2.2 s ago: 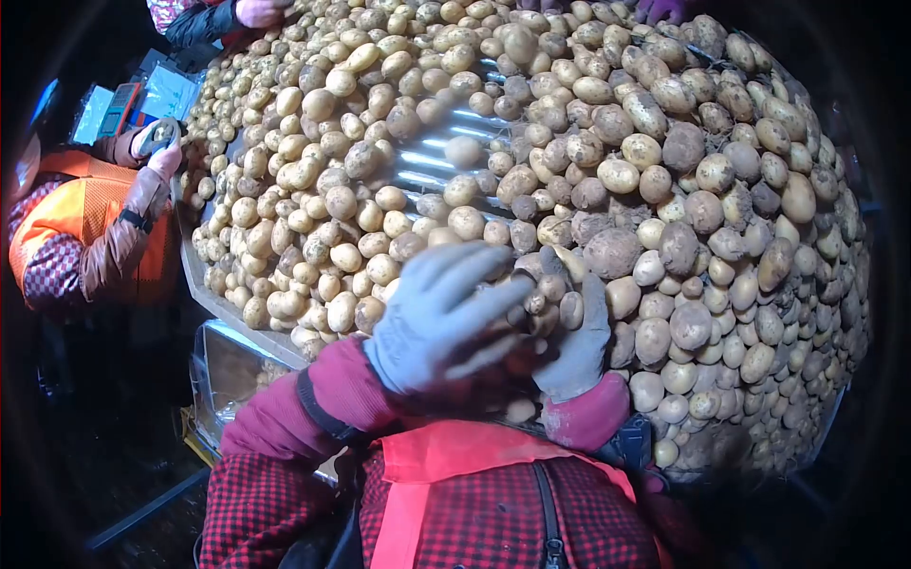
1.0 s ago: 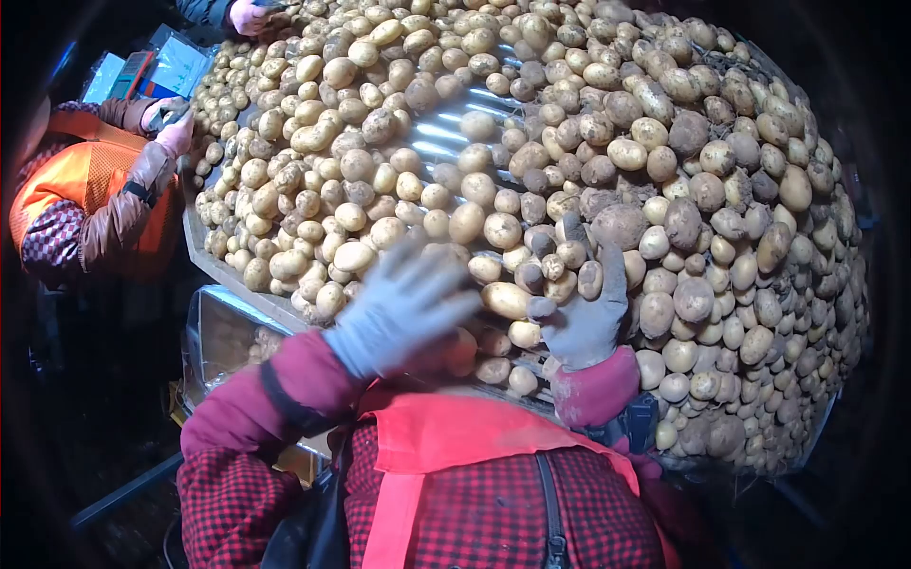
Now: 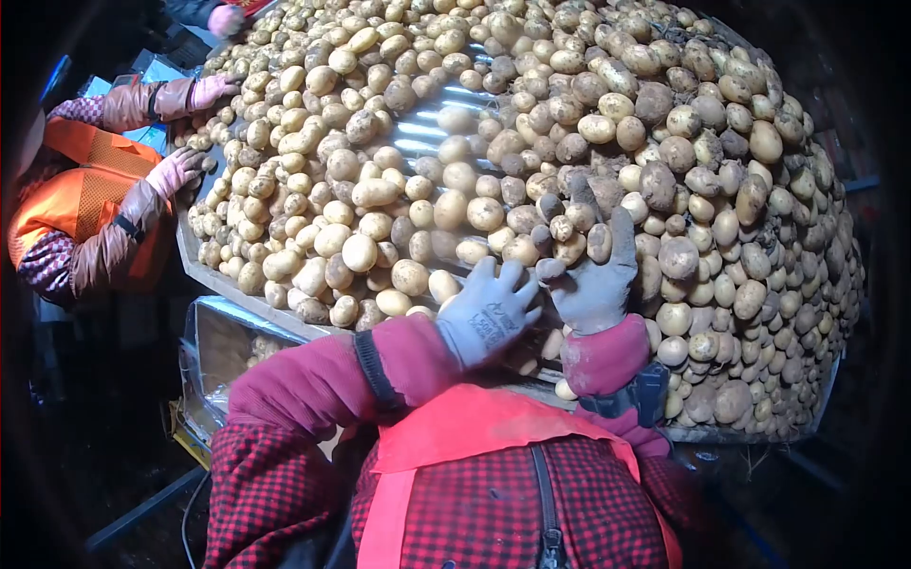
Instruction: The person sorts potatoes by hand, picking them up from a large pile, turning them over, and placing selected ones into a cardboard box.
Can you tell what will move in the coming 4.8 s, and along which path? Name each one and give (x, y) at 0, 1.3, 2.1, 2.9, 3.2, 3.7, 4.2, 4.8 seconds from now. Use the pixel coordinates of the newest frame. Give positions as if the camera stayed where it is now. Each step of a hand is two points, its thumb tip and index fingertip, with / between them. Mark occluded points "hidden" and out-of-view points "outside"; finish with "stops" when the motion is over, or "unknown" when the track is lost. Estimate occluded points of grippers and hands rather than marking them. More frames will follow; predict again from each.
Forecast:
handful of small potatoes: (575, 235) (584, 236) (548, 243) (497, 272) (424, 304) (486, 293) (503, 285) (475, 271)
pair of large pale potatoes: hidden hidden (368, 199) (241, 358) (275, 418) (265, 378) (239, 348) hidden
left hand: (520, 333)/(531, 309) (507, 233)/(504, 197) (368, 222)/(345, 193) (232, 373)/(248, 327) (263, 414)/(277, 398) (270, 371)/(247, 377) (243, 346)/(228, 344) (292, 129)/(276, 94)
right hand: (613, 217)/(581, 192) (634, 213)/(584, 181) (599, 214)/(556, 191) (535, 230)/(485, 211) (442, 265)/(404, 252) (487, 298)/(488, 243) (527, 263)/(499, 238) (498, 234)/(450, 222)

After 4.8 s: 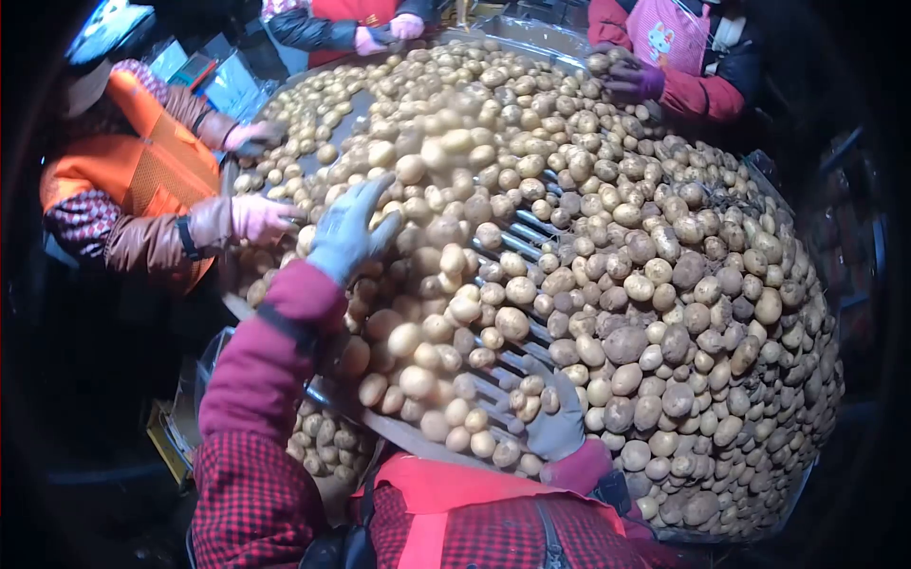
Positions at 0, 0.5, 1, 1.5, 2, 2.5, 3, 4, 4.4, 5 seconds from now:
handful of small potatoes: (532, 398) (533, 398) (528, 399) (510, 403) (503, 413) (521, 436) (543, 422) (569, 416) (568, 418) (546, 423)
round pale potato: hidden (399, 160) (288, 296) (288, 466) hidden hidden hidden hidden hidden hidden
pair of round yellow potatoes: hidden hidden hidden hidden hidden hidden hidden (502, 344) (466, 375) (285, 431)
left hand: (389, 220)/(381, 178) (412, 148)/(410, 149) (273, 294)/(287, 263) (270, 463)/(277, 444) (297, 472)/(292, 449) (399, 409)/(361, 367) (447, 357)/(463, 320) (498, 389)/(529, 363) (462, 342)/(491, 332) (258, 418)/(276, 403)
right hand: (559, 376)/(517, 353) (558, 374)/(520, 365) (560, 377)/(524, 359) (537, 379)/(512, 357) (515, 400)/(500, 371) (551, 412)/(516, 395) (578, 403)/(546, 379) (608, 398)/(573, 382) (603, 399)/(569, 378) (579, 401)/(549, 383)

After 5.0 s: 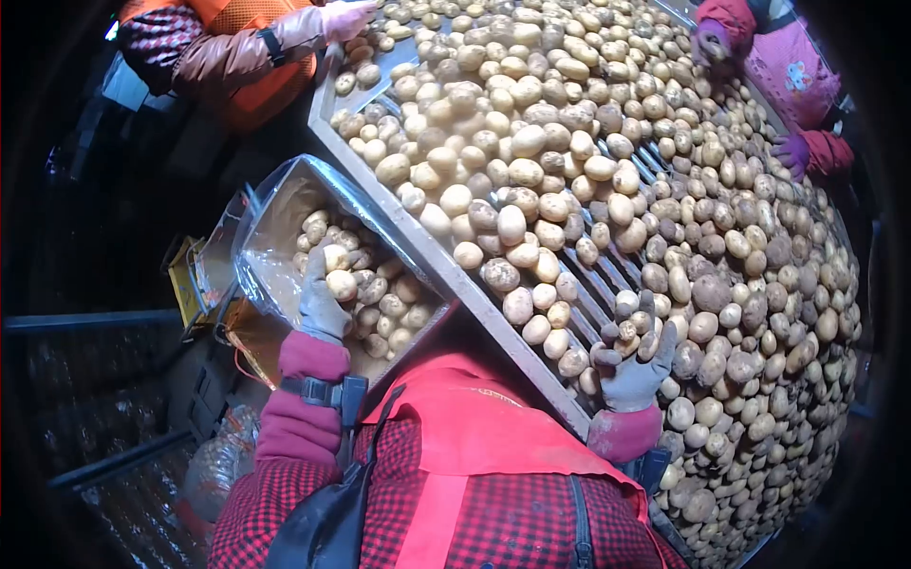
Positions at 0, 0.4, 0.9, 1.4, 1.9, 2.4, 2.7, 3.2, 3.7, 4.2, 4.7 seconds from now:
handful of small potatoes: (633, 336) (645, 342) (659, 347) (651, 343) (652, 341) (648, 335) (649, 336) (650, 340) (641, 345) (634, 340) (631, 336)
pair of round yellow potatoes: (339, 272) (323, 198) hidden hidden hidden hidden hidden hidden hidden hidden hidden
smooth yellow potato: hidden (627, 209) (634, 179) (588, 233) hidden hidden hidden hidden hidden hidden hidden
dirt-speckled yellow potato: hidden hidden hidden hidden hidden (625, 54) (632, 67) (605, 145) (557, 165) (403, 221) hidden
left hand: (314, 248)/(338, 240) (341, 204)/(320, 180) (633, 259)/(651, 238) (602, 235)/(610, 210) (552, 100)/(560, 89) (635, 68)/(634, 53) (628, 78)/(635, 73) (582, 179)/(608, 166) (557, 164)/(565, 148) (392, 189)/(405, 173) (437, 129)/(425, 99)
right hand: (673, 322)/(649, 294) (684, 332)/(658, 299) (694, 342)/(670, 308) (691, 334)/(662, 305) (690, 329)/(660, 305) (673, 328)/(644, 308) (674, 327)/(642, 309) (685, 332)/(652, 307) (683, 336)/(647, 308) (674, 329)/(646, 303) (668, 327)/(644, 298)

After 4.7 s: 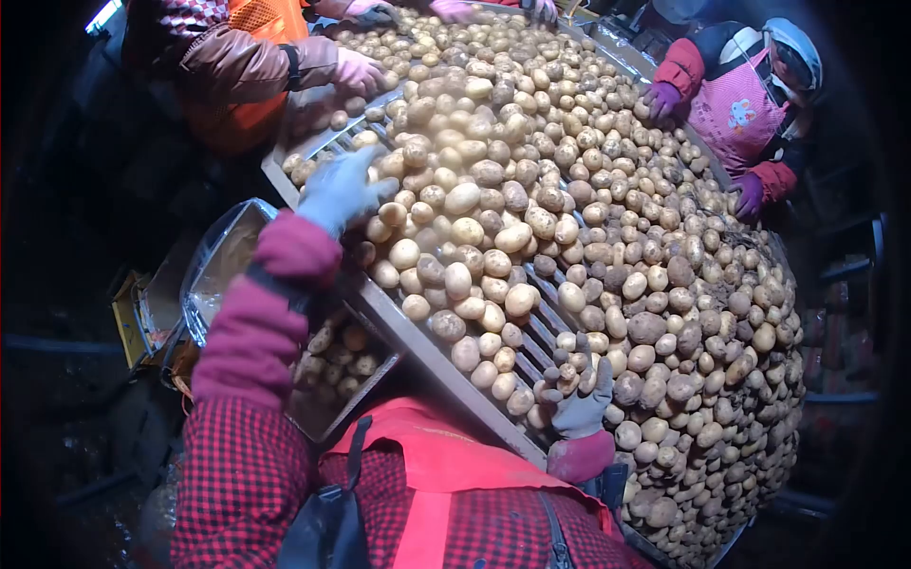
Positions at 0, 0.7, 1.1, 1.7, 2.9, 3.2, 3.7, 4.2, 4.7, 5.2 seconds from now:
handful of small potatoes: (574, 373) (579, 367) (576, 367) (570, 368) (365, 364) (385, 357) (331, 354) (249, 358) hidden hidden
pair of large blemished potatoes: hidden (352, 195) (300, 287) (284, 347) (107, 368) (122, 366) hidden hidden hidden hidden
left hand: (391, 185)/(381, 154) (343, 176)/(371, 176) (265, 273)/(303, 256) (253, 338)/(281, 320) (98, 376)/(108, 362) (115, 381)/(119, 366) (236, 414)/(219, 404) (263, 437)/(239, 425) (245, 416)/(223, 402) (368, 321)/(355, 280)
right hand: (608, 362)/(583, 338) (613, 357)/(592, 337) (612, 356)/(586, 332) (575, 378)/(590, 338) (373, 331)/(350, 329) (394, 325)/(374, 325) (334, 337)/(326, 314) (234, 319)/(229, 328) (255, 325)/(256, 321) (504, 386)/(512, 352)

